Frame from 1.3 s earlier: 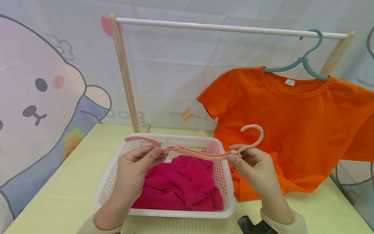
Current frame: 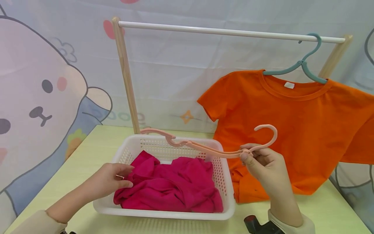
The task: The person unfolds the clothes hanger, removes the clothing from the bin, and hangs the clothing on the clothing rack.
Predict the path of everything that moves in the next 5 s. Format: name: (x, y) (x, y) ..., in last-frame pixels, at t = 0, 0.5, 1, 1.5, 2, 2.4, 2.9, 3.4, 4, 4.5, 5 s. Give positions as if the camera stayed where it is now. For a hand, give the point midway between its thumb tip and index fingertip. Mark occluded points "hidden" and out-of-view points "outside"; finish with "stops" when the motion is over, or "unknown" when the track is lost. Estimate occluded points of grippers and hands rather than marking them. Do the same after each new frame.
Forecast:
peach-pink folding hanger: (245, 152) (242, 152) (239, 153) (244, 151) (252, 150) (258, 148) (258, 147) (250, 150) (242, 150) (236, 150) (237, 149)
magenta T-shirt: (171, 185) (170, 185) (168, 186) (167, 183) (167, 180) (164, 177) (162, 180) (162, 182) (166, 184) (170, 185) (172, 185)
left hand: (136, 174) (137, 178) (135, 166) (145, 142) (146, 127) (145, 119) (148, 126) (153, 132) (168, 138) (178, 142) (180, 141)
right hand: (237, 150) (234, 150) (231, 151) (235, 149) (243, 147) (249, 144) (249, 145) (242, 148) (234, 148) (228, 148) (229, 147)

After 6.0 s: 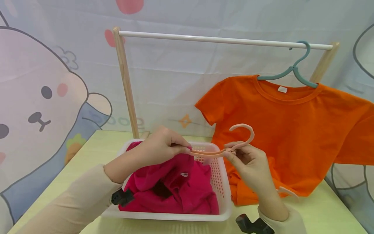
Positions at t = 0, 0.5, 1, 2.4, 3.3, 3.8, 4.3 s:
peach-pink folding hanger: (228, 151) (223, 151) (220, 151) (218, 151) (214, 146) (212, 121) (209, 101)
magenta T-shirt: (172, 183) (173, 183) (171, 182) (171, 181) (169, 178) (168, 169) (167, 160)
left hand: (189, 149) (202, 153) (211, 151) (198, 156) (203, 151) (200, 130) (197, 113)
right hand: (221, 149) (215, 152) (213, 151) (211, 153) (208, 149) (217, 139) (207, 152)

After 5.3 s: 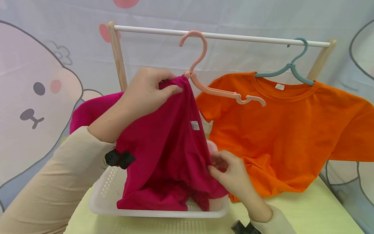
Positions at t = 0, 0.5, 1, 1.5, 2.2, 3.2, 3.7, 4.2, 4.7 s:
peach-pink folding hanger: (189, 75) (170, 82) (159, 107) (152, 124) (146, 127) (165, 128) (176, 130) (170, 120) (180, 120)
magenta T-shirt: (164, 146) (162, 147) (162, 160) (161, 167) (160, 168) (161, 167) (162, 168) (161, 163) (166, 163)
left hand: (180, 90) (164, 97) (155, 119) (148, 134) (141, 136) (157, 137) (168, 138) (162, 130) (172, 129)
right hand: (206, 160) (215, 159) (229, 153) (232, 150) (238, 151) (219, 140) (206, 138) (215, 124) (206, 123)

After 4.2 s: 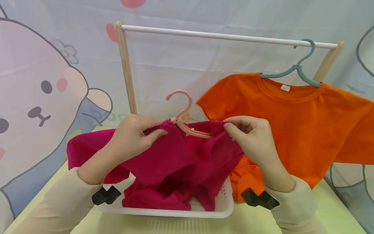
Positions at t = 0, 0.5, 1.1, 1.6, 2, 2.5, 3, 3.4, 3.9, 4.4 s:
peach-pink folding hanger: (176, 120) (186, 120) (183, 124) (185, 128) (185, 129) (192, 124) (199, 124) (204, 123) (211, 122) (214, 123)
magenta T-shirt: (167, 162) (172, 162) (172, 164) (173, 166) (173, 167) (174, 168) stops
left hand: (168, 130) (178, 128) (174, 132) (175, 135) (175, 137) (158, 139) (140, 142) (126, 140) (112, 137) (105, 138)
right hand: (221, 124) (212, 123) (205, 134) (204, 142) (202, 144) (210, 142) (216, 141) (219, 141) (224, 140) (226, 142)

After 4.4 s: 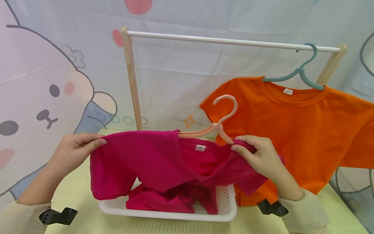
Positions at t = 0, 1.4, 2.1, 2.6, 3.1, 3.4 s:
peach-pink folding hanger: (217, 126) (203, 130) (198, 125) (195, 126) (200, 116) hidden
magenta T-shirt: (179, 171) (180, 180) (179, 176) (178, 177) (177, 171) hidden
left hand: (110, 139) (163, 146) (157, 141) (155, 141) (132, 137) unknown
right hand: (229, 144) (219, 146) (228, 146) (229, 153) (236, 144) unknown

